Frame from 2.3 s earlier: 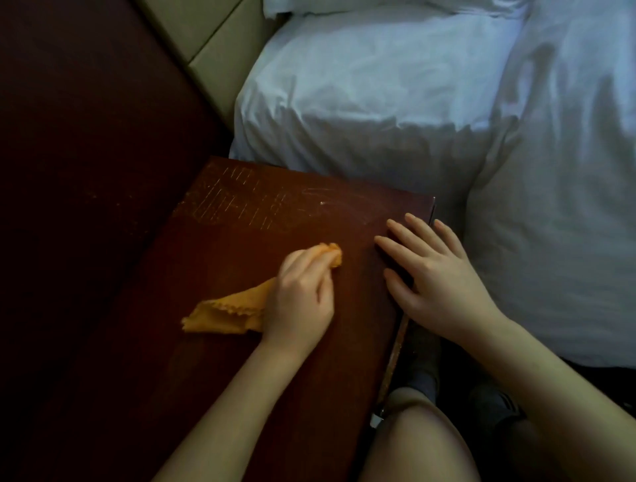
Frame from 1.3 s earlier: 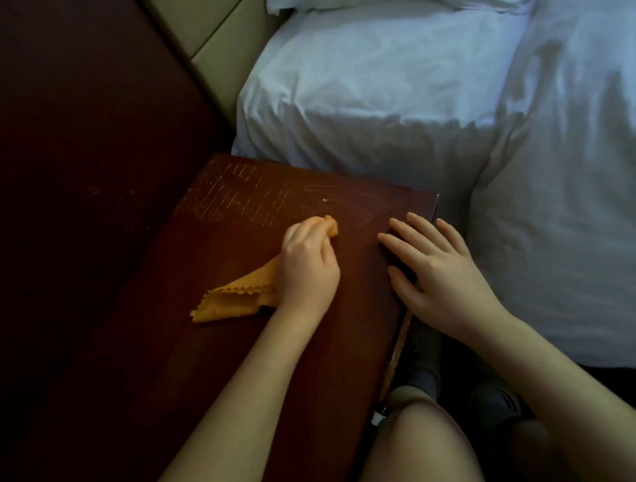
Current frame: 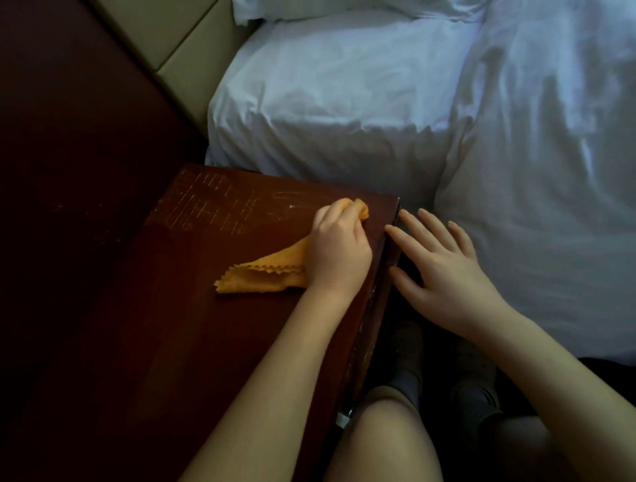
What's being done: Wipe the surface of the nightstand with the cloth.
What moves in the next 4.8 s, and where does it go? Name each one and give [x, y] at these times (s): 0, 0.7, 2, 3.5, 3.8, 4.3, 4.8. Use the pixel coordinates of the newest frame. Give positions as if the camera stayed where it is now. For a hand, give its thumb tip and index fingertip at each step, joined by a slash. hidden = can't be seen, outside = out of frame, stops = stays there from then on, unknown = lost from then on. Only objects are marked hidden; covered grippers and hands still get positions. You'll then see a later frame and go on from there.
orange cloth with zigzag edges: [290, 262] [314, 246] [145, 343] [89, 289] [94, 278] [133, 248] [140, 238]
left hand: [351, 215]/[358, 199] [376, 206]/[385, 190] [193, 272]/[195, 254] [131, 238]/[149, 227] [141, 233]/[154, 231] [152, 222]/[158, 217] [157, 213]/[160, 207]
right hand: [388, 267]/[382, 217] [409, 255]/[415, 203] [310, 289]/[306, 253] [249, 315]/[255, 273] stops

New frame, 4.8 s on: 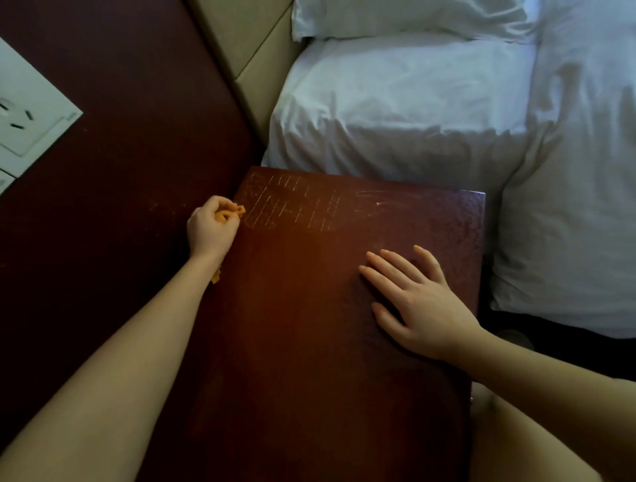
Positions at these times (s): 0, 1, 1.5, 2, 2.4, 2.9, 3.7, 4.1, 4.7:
orange cloth with zigzag edges: [217, 238] [211, 243] [216, 243] [219, 243] [227, 239] [228, 236] [200, 272] [203, 266] [210, 271]
left hand: [234, 213]/[236, 208] [226, 214]/[229, 203] [233, 213]/[239, 209] [236, 214]/[243, 210] [248, 212]/[256, 207] [255, 208]/[264, 204] [232, 234]/[240, 228] [236, 225]/[244, 220] [245, 229]/[253, 225]

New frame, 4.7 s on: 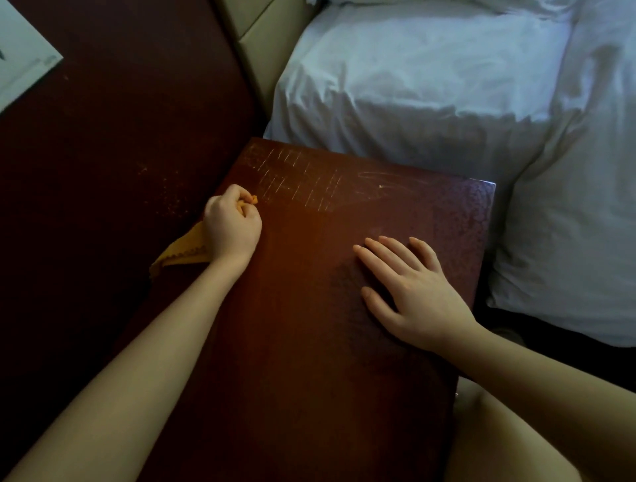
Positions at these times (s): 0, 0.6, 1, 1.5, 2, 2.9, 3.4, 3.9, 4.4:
orange cloth with zigzag edges: [200, 244] [198, 245] [211, 239] [217, 248] [212, 256] [210, 262] [215, 258] [208, 249] [212, 257]
left hand: [240, 203]/[249, 199] [245, 204]/[253, 200] [270, 203]/[281, 199] [277, 208]/[283, 198] [284, 228]/[284, 203] [263, 211]/[257, 190] [268, 202]/[257, 187] [277, 218]/[285, 194] [279, 217]/[284, 194]

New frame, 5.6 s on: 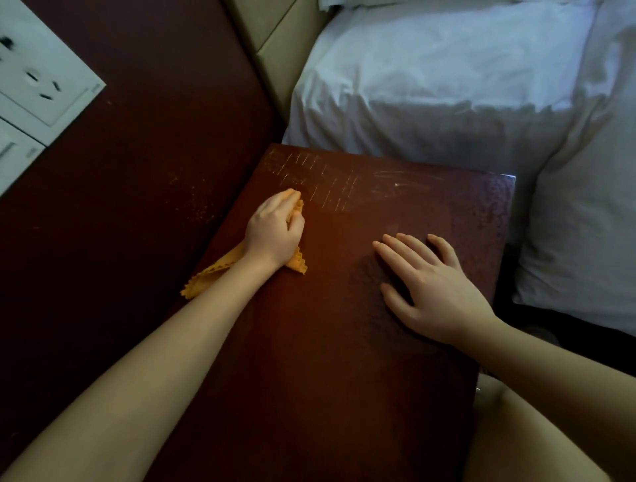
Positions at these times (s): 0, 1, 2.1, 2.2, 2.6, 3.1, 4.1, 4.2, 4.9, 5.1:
orange cloth with zigzag edges: [237, 253] [238, 254] [234, 252] [227, 251] [257, 264] [265, 253] [258, 247] [271, 247] [277, 255] [267, 273]
left hand: [296, 208]/[295, 187] [290, 203]/[287, 185] [292, 213]/[297, 195] [280, 206]/[281, 188] [322, 226]/[328, 205] [318, 205]/[319, 187] [313, 202]/[313, 183] [326, 201]/[327, 182] [338, 214]/[343, 194] [336, 248]/[349, 228]

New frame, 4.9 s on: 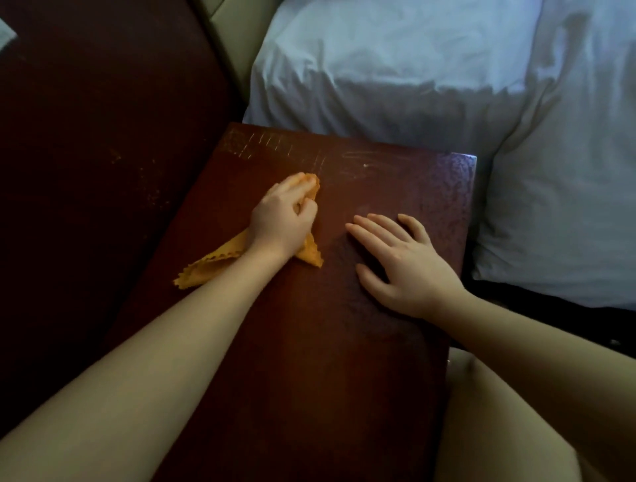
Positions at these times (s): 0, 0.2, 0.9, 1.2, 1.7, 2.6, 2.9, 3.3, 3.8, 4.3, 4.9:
orange cloth with zigzag edges: [243, 241] [233, 260] [250, 258] [255, 240] [233, 254] [254, 228] [217, 238] [239, 235] [250, 224] [258, 214] [263, 204]
left hand: [307, 197]/[311, 176] [307, 231]/[319, 210] [325, 231]/[337, 209] [307, 184]/[301, 164] [298, 207]/[300, 183] [322, 191]/[329, 170] [280, 192]/[284, 172] [310, 204]/[321, 184] [314, 181]/[317, 159] [313, 165]/[312, 145] [322, 157]/[325, 138]

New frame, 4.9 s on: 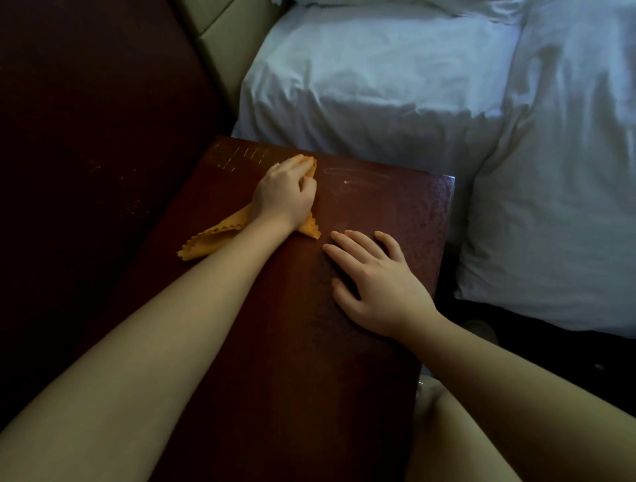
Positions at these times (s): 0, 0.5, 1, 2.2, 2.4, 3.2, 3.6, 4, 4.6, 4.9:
orange cloth with zigzag edges: [244, 217] [236, 222] [228, 245] [235, 283] [239, 276] [268, 258] [285, 279] [311, 265] [284, 244] [273, 250]
left hand: [304, 173]/[309, 154] [303, 184]/[311, 164] [295, 205]/[302, 182] [308, 235]/[313, 212] [304, 216]/[304, 194] [322, 200]/[317, 180] [350, 237]/[355, 214] [377, 214]/[378, 193] [341, 193]/[341, 173] [336, 206]/[340, 186]
right hand: [329, 277]/[320, 241] [331, 277]/[321, 242] [330, 277]/[320, 242] [334, 276]/[327, 243] [359, 273]/[355, 252] [395, 269]/[399, 213] [405, 264]/[414, 212] [431, 240]/[422, 199] [413, 253]/[405, 212] [417, 252]/[410, 211]

